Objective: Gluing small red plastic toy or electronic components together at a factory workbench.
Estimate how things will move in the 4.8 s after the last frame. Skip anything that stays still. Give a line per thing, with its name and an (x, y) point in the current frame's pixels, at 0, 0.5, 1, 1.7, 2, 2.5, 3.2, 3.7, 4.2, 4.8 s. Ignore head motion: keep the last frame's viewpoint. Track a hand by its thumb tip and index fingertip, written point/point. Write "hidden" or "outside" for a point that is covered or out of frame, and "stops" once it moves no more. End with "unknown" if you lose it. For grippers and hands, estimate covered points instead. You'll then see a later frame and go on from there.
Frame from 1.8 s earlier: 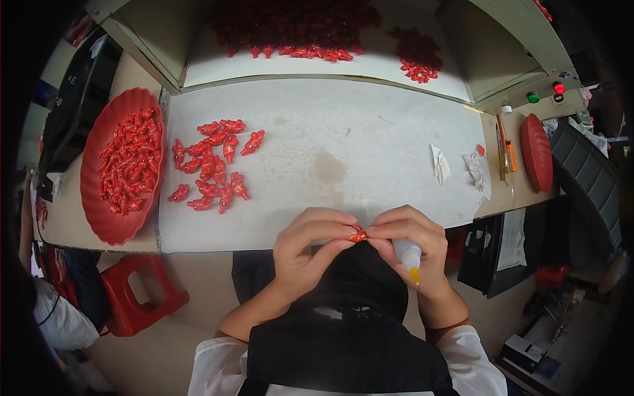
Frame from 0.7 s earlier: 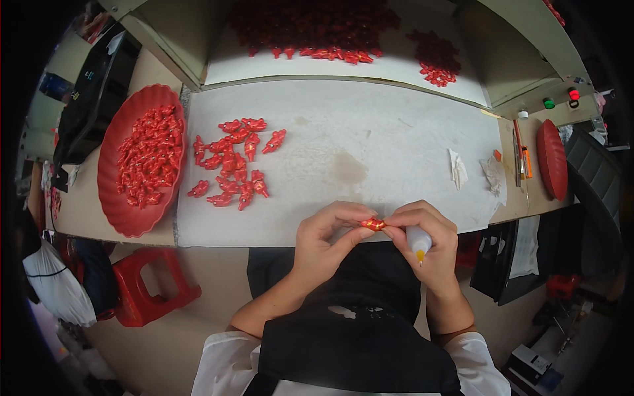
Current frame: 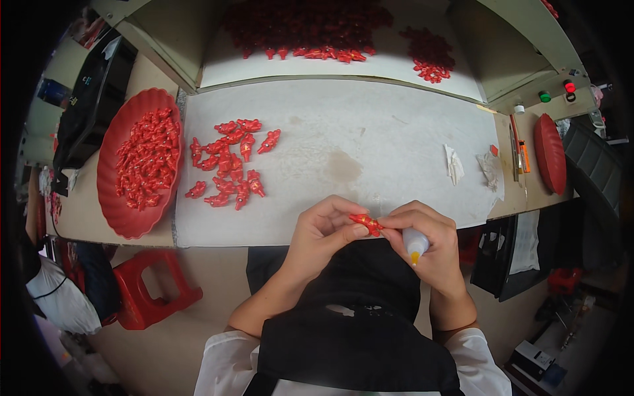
white glue bottle with yellow nozzle: (415, 243) (419, 235) (438, 224) (429, 239) (436, 230) (446, 235) (443, 258) (425, 270) stops
red plastic toy figure: (367, 224) (256, 163) hidden hidden hidden (254, 165) stops
red plastic toy figure body: hidden hidden hidden hidden (371, 69) (351, 200) (362, 222) stops
left hand: (360, 229)/(360, 214) (251, 184)/(253, 172) (395, 21)/(401, 6) (380, 41)/(382, 36) (372, 74)/(374, 65) (334, 209)/(344, 189) (345, 215)/(359, 208) (344, 221)/(365, 213) stops
right hand: (384, 232)/(384, 219) (395, 224)/(398, 204) (414, 219)/(420, 200) (407, 234)/(413, 214) (425, 238)/(438, 215) (430, 252)/(458, 221) (412, 280)/(455, 248) (393, 292)/(436, 261) (390, 291)/(434, 261) unknown

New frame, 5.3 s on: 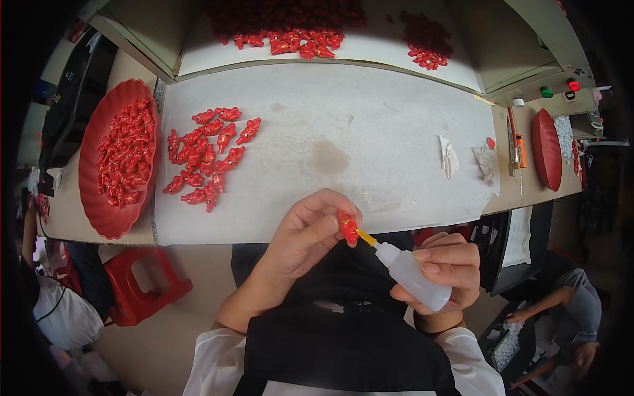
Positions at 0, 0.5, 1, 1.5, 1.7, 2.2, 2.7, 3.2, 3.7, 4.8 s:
white glue bottle with yellow nozzle: (415, 277) (446, 112) (393, 16) (428, 158) (427, 202) (421, 221) (422, 235) (421, 254) (431, 259) (417, 268)
red plastic toy figure body: (339, 221) (328, 216) (308, 206) (345, 211) (354, 220) (359, 224) (361, 228) (367, 232) (377, 238) (374, 229)
small red plastic toy part: hidden hidden hidden (385, 169) (382, 214) (373, 224) (375, 227) (377, 235) (391, 243) (383, 238)
right hand: (380, 295)/(426, 270) (430, 117)/(441, 98) (392, 22)/(396, 20) (393, 165)/(397, 162) (389, 216)/(387, 207) (378, 225)/(380, 216) (373, 232)/(384, 222) (372, 243)/(381, 230) (396, 251)/(388, 230) (392, 246)/(394, 232)

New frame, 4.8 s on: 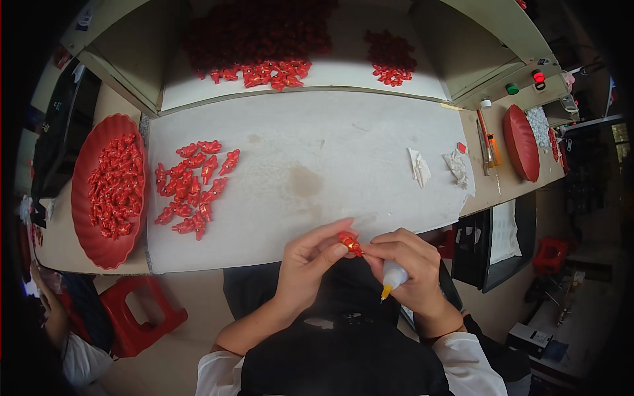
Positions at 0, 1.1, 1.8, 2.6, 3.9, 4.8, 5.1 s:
white glue bottle with yellow nozzle: (394, 275) (383, 258) (387, 256) (367, 291) (176, 315) (394, 205) hidden
red plastic toy figure body: (350, 244) (343, 229) (346, 227) (305, 238) (149, 255) (339, 170) hidden
left hand: (344, 247)/(348, 227) (334, 234)/(341, 214) (339, 231)/(345, 212) (296, 239)/(304, 209) (162, 250)/(158, 224) (323, 180)/(327, 161) (355, 157)/(356, 145)
right hand: (369, 257)/(368, 245) (358, 242)/(360, 238) (363, 240)/(365, 234) (325, 268)/(323, 264) (155, 290)/(137, 290) (370, 188)/(371, 176) (400, 158)/(398, 150)

